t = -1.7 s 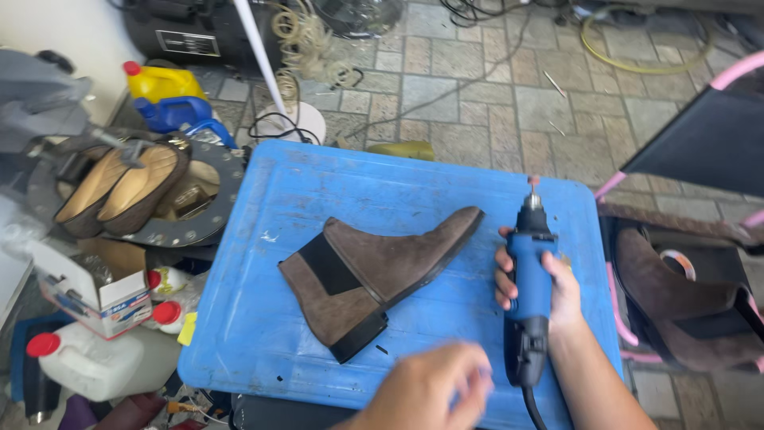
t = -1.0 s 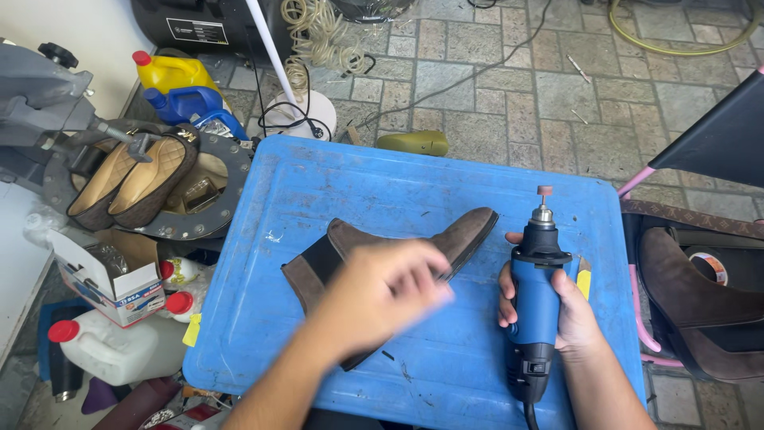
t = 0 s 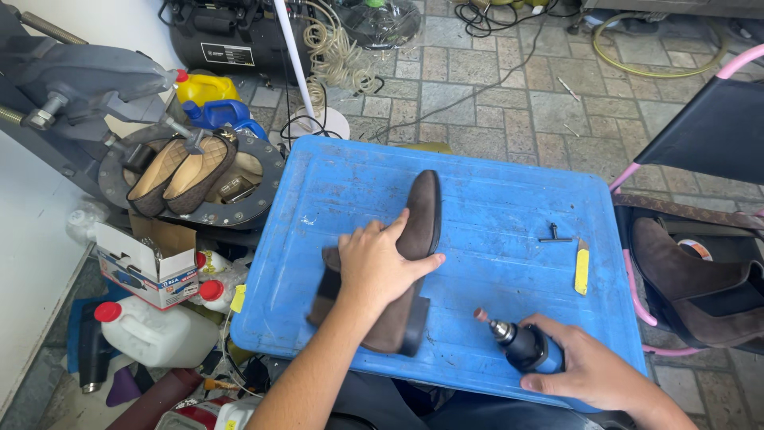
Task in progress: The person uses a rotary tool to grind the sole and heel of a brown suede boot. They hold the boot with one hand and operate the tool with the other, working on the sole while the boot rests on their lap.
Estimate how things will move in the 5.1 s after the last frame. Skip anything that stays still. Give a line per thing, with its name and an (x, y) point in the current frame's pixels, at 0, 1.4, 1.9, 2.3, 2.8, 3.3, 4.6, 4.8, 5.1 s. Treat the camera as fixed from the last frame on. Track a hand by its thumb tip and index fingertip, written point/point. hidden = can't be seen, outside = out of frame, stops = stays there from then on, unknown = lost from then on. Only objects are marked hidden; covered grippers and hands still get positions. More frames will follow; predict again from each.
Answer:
brown suede ankle boot: (392, 269) (397, 276) (400, 299) (387, 298) (402, 303) (414, 302) stops
blue and black rotary tool: (534, 350) (555, 402) (492, 396) (484, 400) (486, 405) (479, 399) (475, 397) (471, 406) (485, 391)
left hand: (444, 267)/(403, 212) (442, 370)/(408, 280) (397, 399)/(406, 321) (402, 332)/(387, 287) (419, 340)/(380, 270) (429, 339)/(403, 283) stops
right hand: (526, 386)/(517, 341) (532, 423)/(528, 372) (474, 424)/(486, 368) (464, 424)/(479, 370) (465, 426)/(480, 374) (460, 423)/(475, 369) (458, 424)/(470, 370) (459, 428)/(467, 373) (465, 418)/(479, 365)

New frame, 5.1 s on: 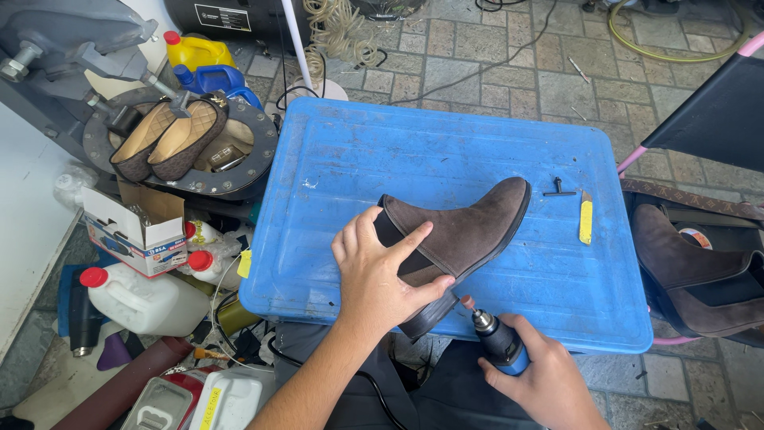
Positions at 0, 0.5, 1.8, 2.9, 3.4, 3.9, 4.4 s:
blue and black rotary tool: (501, 343) (499, 343) (495, 342) (491, 349) (491, 346) (476, 362) (481, 357)
right hand: (480, 366)/(496, 319) (476, 366)/(494, 321) (475, 369)/(490, 322) (472, 374)/(485, 326) (470, 373)/(484, 326) (464, 386)/(469, 336) (460, 382)/(472, 333)

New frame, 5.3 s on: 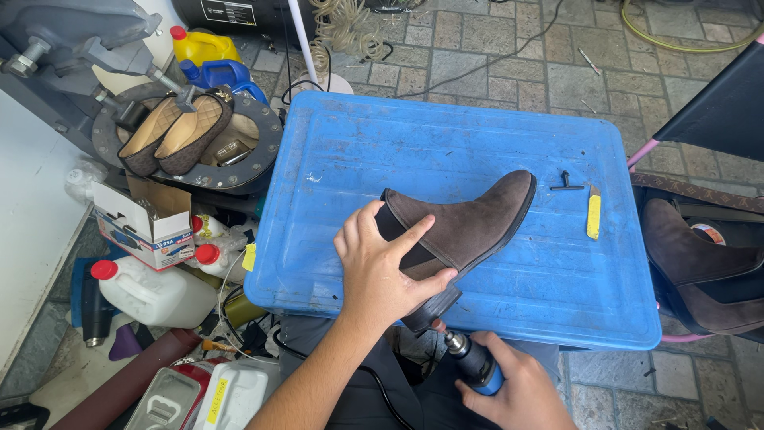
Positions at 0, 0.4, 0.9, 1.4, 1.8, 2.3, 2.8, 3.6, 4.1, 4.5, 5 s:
brown suede ankle boot: (443, 240) (442, 239) (440, 238) (428, 235) (430, 229) (439, 227) (435, 236) (451, 229) (463, 228) (461, 229) (457, 230)
blue and black rotary tool: (475, 363) (473, 363) (478, 357) (495, 356) (497, 346) (510, 344) (513, 351) (512, 354) (511, 348) stops
left hand: (453, 277)/(434, 222) (450, 275)/(431, 221) (449, 274)/(430, 220) (437, 263)/(404, 215) (412, 328)/(422, 247) (419, 315)/(445, 255) (413, 321)/(366, 230) (427, 306)/(435, 259) (437, 290)/(477, 271) (436, 296)/(474, 271) (430, 294)/(466, 271)
right hand: (460, 387)/(468, 336) (461, 387)/(466, 336) (459, 381)/(471, 332) (476, 378)/(486, 330) (477, 374)/(489, 325) (487, 366)/(504, 321) (493, 368)/(501, 330) (494, 372)/(510, 332) (492, 366)/(510, 326) stops

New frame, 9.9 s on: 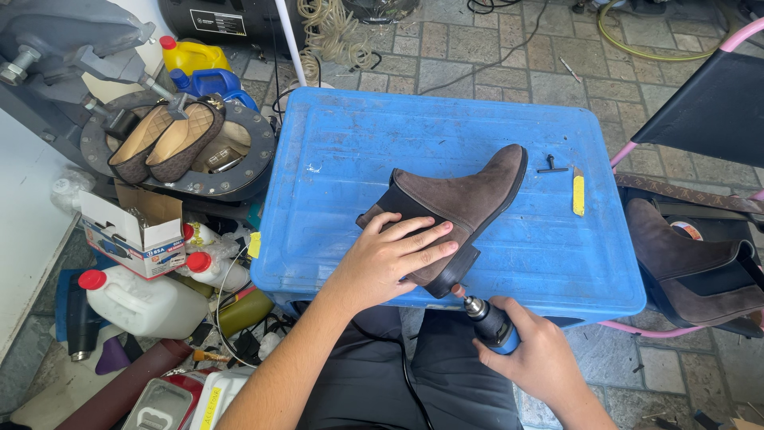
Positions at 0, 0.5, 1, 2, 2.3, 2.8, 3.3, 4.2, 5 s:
brown suede ankle boot: (446, 213) (433, 202) (433, 184) (353, 335) (351, 303) (389, 303) (416, 370) stops
blue and black rotary tool: (493, 325) (505, 329) (512, 321) (519, 270) (513, 260) (552, 322) (528, 393) (516, 413) (509, 403)
blue plastic table: (443, 192) (443, 192) (443, 192) (443, 153) (447, 140) (435, 137) stops
left hand: (420, 281)/(456, 246) (415, 274)/(427, 216) (427, 243)/(416, 183) (354, 264)/(352, 270) (344, 224)/(338, 231) (407, 304)/(395, 273) outside/(447, 341) (418, 408)/(440, 344) (416, 406)/(438, 345)
right hand: (473, 344)/(488, 299) (489, 348)/(485, 305) (495, 330)/(488, 290) (503, 265)/(493, 235) (495, 249)/(488, 223) (524, 327)/(524, 279) (515, 429)/(508, 370) outside/(495, 380) outside/(490, 377)

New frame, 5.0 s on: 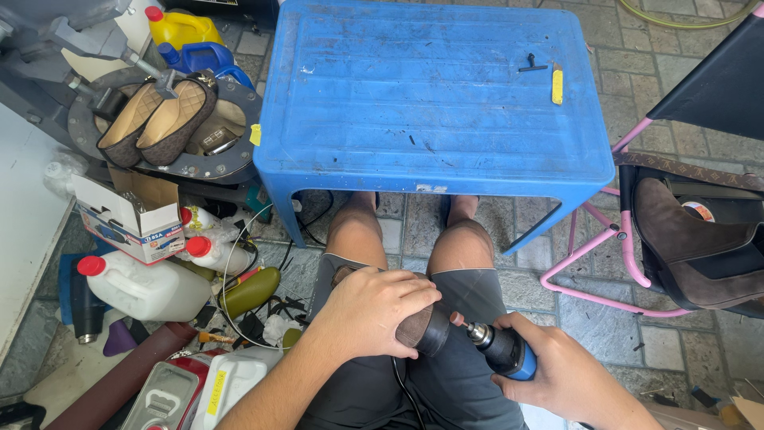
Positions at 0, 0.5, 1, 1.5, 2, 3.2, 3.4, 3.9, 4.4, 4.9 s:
blue and black rotary tool: (506, 352) (503, 357) (497, 369) (498, 363) (491, 373) (504, 351) (499, 362) (499, 362) (506, 353) (501, 363)
right hand: (492, 382)/(487, 329) (494, 391)/(488, 334) (492, 399)/(481, 340) (491, 395)/(481, 338) (489, 402)/(474, 345) (493, 383)/(486, 329) (491, 396)/(481, 339) (493, 396)/(482, 338) (497, 384)/(489, 327) (492, 398)/(483, 342)

